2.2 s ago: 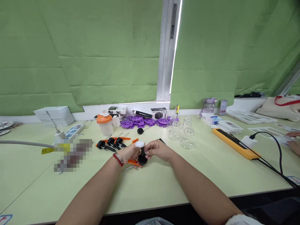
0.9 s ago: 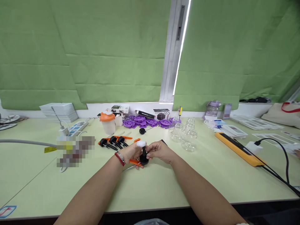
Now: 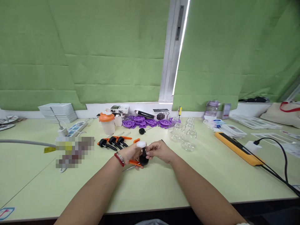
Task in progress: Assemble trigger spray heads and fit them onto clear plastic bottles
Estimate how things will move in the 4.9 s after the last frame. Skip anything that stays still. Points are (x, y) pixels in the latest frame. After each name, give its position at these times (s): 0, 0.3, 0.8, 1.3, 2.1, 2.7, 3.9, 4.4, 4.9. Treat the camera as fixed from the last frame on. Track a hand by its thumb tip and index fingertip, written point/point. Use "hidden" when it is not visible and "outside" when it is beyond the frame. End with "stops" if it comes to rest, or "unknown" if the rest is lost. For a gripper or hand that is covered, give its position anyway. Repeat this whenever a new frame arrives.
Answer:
black and orange spray head: (143, 159) (143, 158) (143, 145) (140, 130) (124, 135) (132, 134) stops
black spray head body with metal tube: (142, 131) (142, 131) (142, 131) (142, 131) (142, 131) (142, 129) (125, 138) (121, 140) (123, 140)
orange trigger lever: (136, 141) (136, 141) (136, 141) (136, 141) (136, 141) (136, 141) (136, 141) (135, 142) (140, 136)
left hand: (147, 142)/(151, 153) (146, 143)/(151, 152) (150, 152)/(148, 140) (129, 135)/(121, 123) (120, 137)/(120, 132) (122, 139)/(121, 135) (126, 132)/(124, 133) (122, 134)/(121, 132) (125, 136)/(122, 131)
right hand: (147, 154)/(147, 153) (147, 153)/(146, 151) (149, 145)/(148, 150) (144, 140)/(145, 144) (133, 139)/(134, 140) (140, 133)/(138, 134) (127, 144)/(127, 143) (134, 149)/(135, 150) (141, 141)/(142, 145)

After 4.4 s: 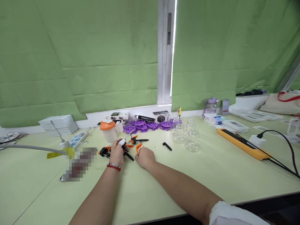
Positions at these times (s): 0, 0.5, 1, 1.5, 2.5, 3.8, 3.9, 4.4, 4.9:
black spray head body with metal tube: (124, 147) (126, 147) (138, 148) (144, 151) (132, 146) (148, 154) stops
orange trigger lever: (138, 148) (143, 141) (160, 141) (158, 149) (141, 142) (150, 150) (151, 150) (154, 153) (146, 152)
small metal pin: hidden hidden hidden hidden (152, 157) (147, 144) (147, 143) (148, 144) hidden
left hand: (124, 141)/(123, 139) (127, 143)/(124, 138) (140, 151)/(140, 144) (146, 155)/(146, 146) (131, 140)/(134, 139) (148, 147)/(152, 148) (148, 147)/(152, 147) (149, 149)/(151, 149) (146, 147)/(148, 148)
right hand: (138, 155)/(139, 156) (144, 146)/(145, 150) (161, 147)/(163, 152) (160, 155)/(162, 159) (153, 159)/(150, 159) (147, 141)/(148, 139) (147, 140)/(148, 139) (147, 142)/(147, 140) (147, 150)/(144, 151)

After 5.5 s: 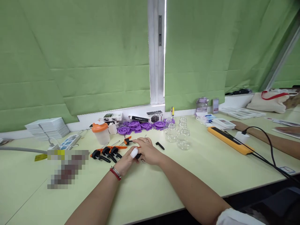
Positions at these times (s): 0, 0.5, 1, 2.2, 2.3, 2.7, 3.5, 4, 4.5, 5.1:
black spray head body with metal tube: (138, 155) (137, 152) (135, 151) (132, 151) (132, 151) (133, 151) (136, 146) (139, 149) (141, 152) (143, 154)
black plastic handle piece: (160, 146) (159, 145) (158, 144) (146, 154) (146, 154) (145, 155) (144, 156) (146, 160) (147, 161) (147, 163)
left hand: (138, 149)/(141, 148) (143, 154)/(142, 152) (140, 151)/(138, 150) (141, 156)/(136, 147) (141, 156)/(136, 147) (141, 156)/(137, 148) (147, 160)/(136, 136) (147, 166)/(138, 136) (149, 166)/(141, 138) (150, 168)/(145, 140)
right hand: (139, 158)/(136, 158) (143, 152)/(137, 144) (160, 147)/(161, 146) (148, 156)/(147, 156) (148, 156)/(147, 156) (147, 158)/(145, 158) (142, 158)/(138, 155) (142, 157)/(142, 160) (142, 157)/(139, 156) (143, 158)/(139, 146)

